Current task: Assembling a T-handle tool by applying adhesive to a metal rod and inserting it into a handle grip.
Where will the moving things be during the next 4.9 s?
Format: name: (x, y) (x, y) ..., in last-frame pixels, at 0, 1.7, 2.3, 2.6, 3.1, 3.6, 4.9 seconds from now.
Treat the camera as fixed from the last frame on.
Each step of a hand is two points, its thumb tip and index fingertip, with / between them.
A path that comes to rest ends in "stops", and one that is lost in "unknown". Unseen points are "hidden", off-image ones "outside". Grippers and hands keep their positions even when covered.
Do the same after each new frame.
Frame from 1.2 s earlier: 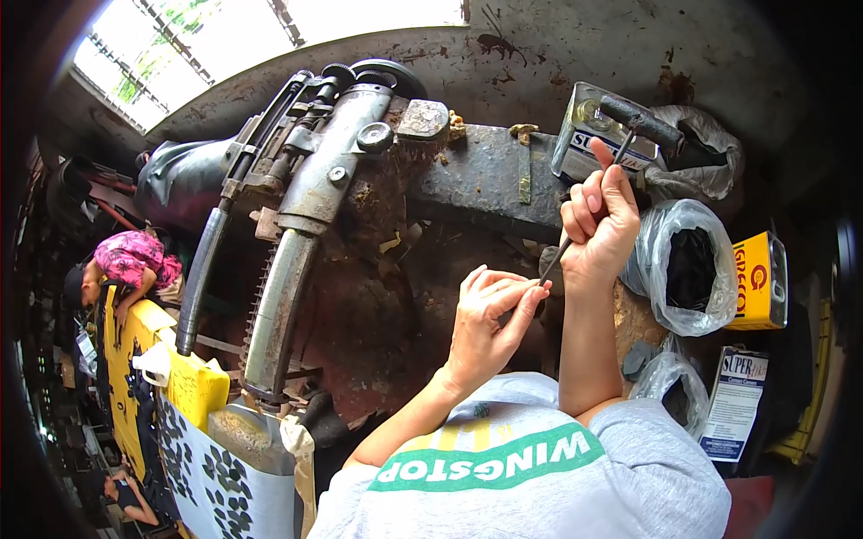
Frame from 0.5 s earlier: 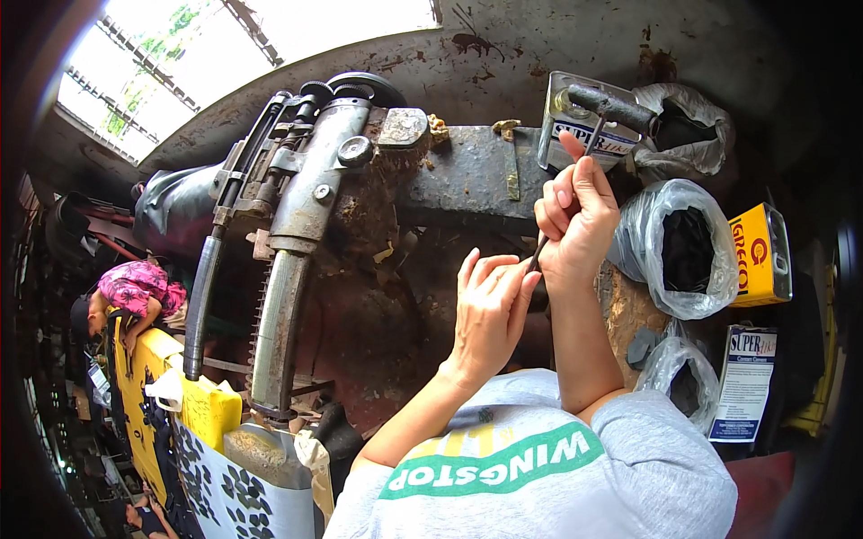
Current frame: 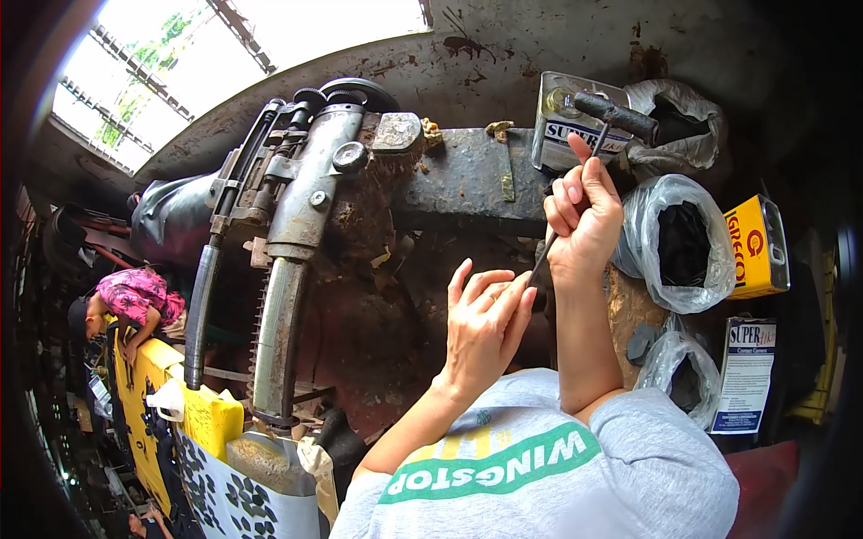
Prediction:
metal T-handle tool with dark grip: (596, 151) (544, 151) (537, 147) (536, 149) (534, 146) (535, 152) (540, 160)
left hand: (529, 294)/(529, 280) (491, 307)/(518, 281) (475, 271)/(515, 290) (501, 291)/(524, 303) (469, 293)/(517, 288) (502, 314)/(519, 286) (505, 312)/(524, 282)
right hand: (597, 158)/(573, 138) (558, 151)/(520, 135) (536, 151)/(521, 134) (540, 157)/(518, 141) (539, 156)/(515, 138) (534, 157)/(518, 143) (553, 155)/(523, 146)

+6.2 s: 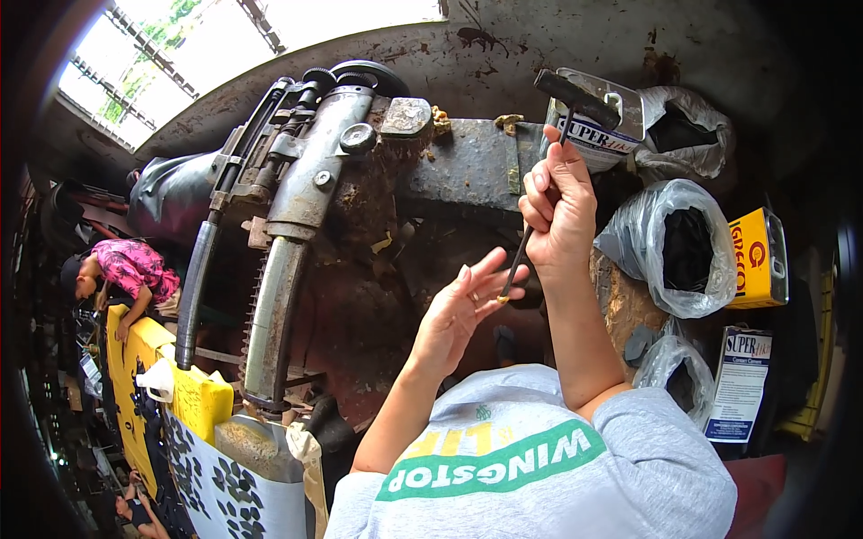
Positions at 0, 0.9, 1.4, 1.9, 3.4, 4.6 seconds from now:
metal T-handle tool with dark grip: (560, 146) (554, 154) (528, 163) (555, 201) (480, 137) (472, 129)
left hand: (472, 270)/(514, 262) (493, 292)/(503, 291) (461, 301)/(470, 305) (405, 344)/(412, 347) (474, 199)/(465, 194) (440, 174)/(435, 181)
right hand: (558, 148)/(549, 130) (552, 153)/(549, 139) (527, 163)/(526, 150) (571, 167)/(567, 147) (489, 149)/(477, 144) (480, 145)/(468, 141)

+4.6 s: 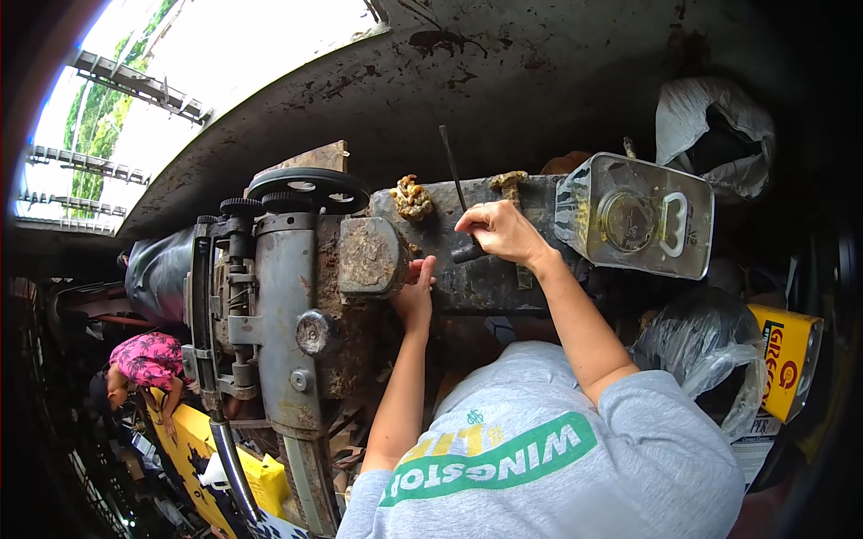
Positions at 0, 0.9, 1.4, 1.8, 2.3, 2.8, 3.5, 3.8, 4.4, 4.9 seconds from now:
metal T-handle tool with dark grip: (462, 205) (464, 204) (458, 212) (456, 212) (454, 215) (454, 213) (449, 221) (450, 219) (453, 210) (410, 209)
left hand: (434, 258)/(429, 262) (432, 253)/(421, 254) (432, 254)/(424, 247) (416, 253)/(407, 249) (411, 253)/(411, 249) (423, 255)/(412, 250) (413, 247)/(408, 245) (413, 249)/(408, 247) (411, 261)/(411, 256) (449, 398)/(449, 382)
right hand: (477, 229)/(460, 225) (477, 229)/(460, 227) (475, 237)/(456, 232) (472, 238)/(455, 232) (469, 240)/(454, 235) (469, 238)/(454, 233) (470, 243)/(451, 238) (470, 243)/(452, 238) (473, 235)/(449, 231) (415, 212)/(391, 195)

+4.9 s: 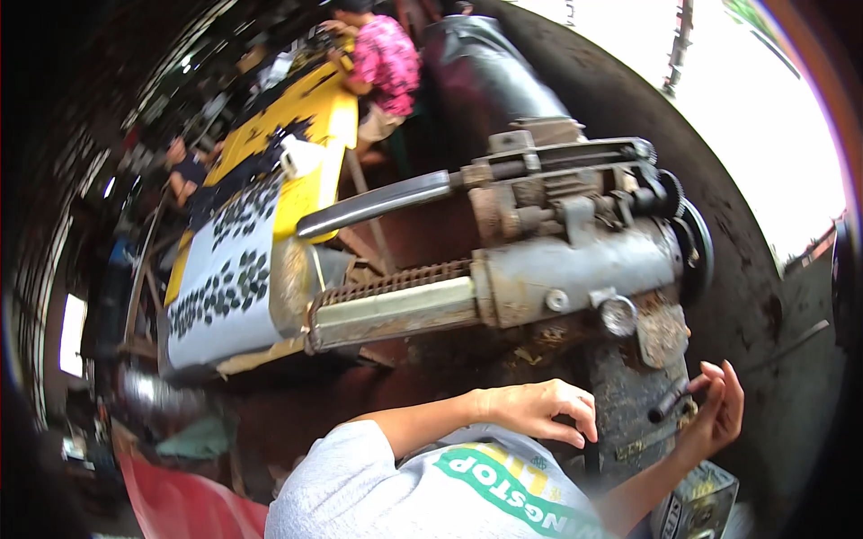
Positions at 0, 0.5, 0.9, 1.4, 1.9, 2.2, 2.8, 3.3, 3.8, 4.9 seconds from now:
metal T-handle tool with dark grip: (721, 379) (576, 298) (303, 250) (261, 243) (298, 165) (316, 205) (335, 225) (334, 237) (328, 214) (351, 209)
left hand: (580, 446)/(590, 439) (492, 416)/(482, 368) (304, 324)/(273, 261) (233, 277)/(237, 228) (282, 273)/(285, 258) (323, 279)/(326, 260) (348, 288)/(347, 280) (340, 287)/(345, 275) (350, 282)/(354, 271) (356, 286)/(359, 265)
right hand: (720, 384)/(727, 362) (591, 299)/(599, 257) (313, 235)/(300, 208) (305, 218)/(270, 201) (297, 176)/(306, 181) (311, 222)/(312, 228) (311, 247)/(305, 244) (316, 253)/(313, 239) (310, 239)/(307, 227) (326, 231)/(330, 226)

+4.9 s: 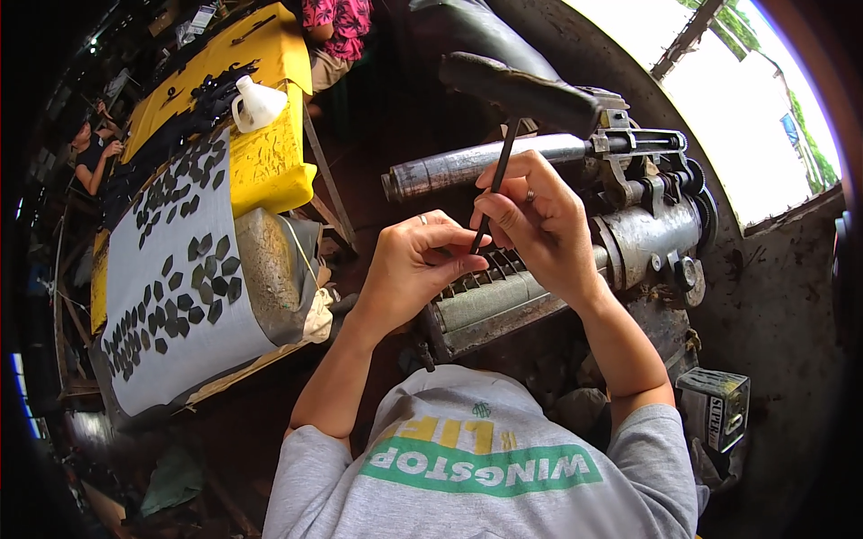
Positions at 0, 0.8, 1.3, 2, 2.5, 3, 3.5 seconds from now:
metal T-handle tool with dark grip: (502, 164) (483, 168) (516, 182) (543, 181) (554, 190) (541, 184) (506, 205)
left hand: (481, 267)/(490, 240) (469, 272)/(474, 251) (482, 274)/(489, 251) (473, 275)/(482, 249) (494, 278)/(498, 254) (489, 273)/(492, 256) (473, 282)/(481, 262)
right hand: (487, 195)/(487, 187) (485, 207)/(488, 199) (502, 212)/(499, 190) (507, 219)/(501, 178) (526, 224)/(528, 183) (513, 226)/(525, 181) (493, 247)/(494, 234)

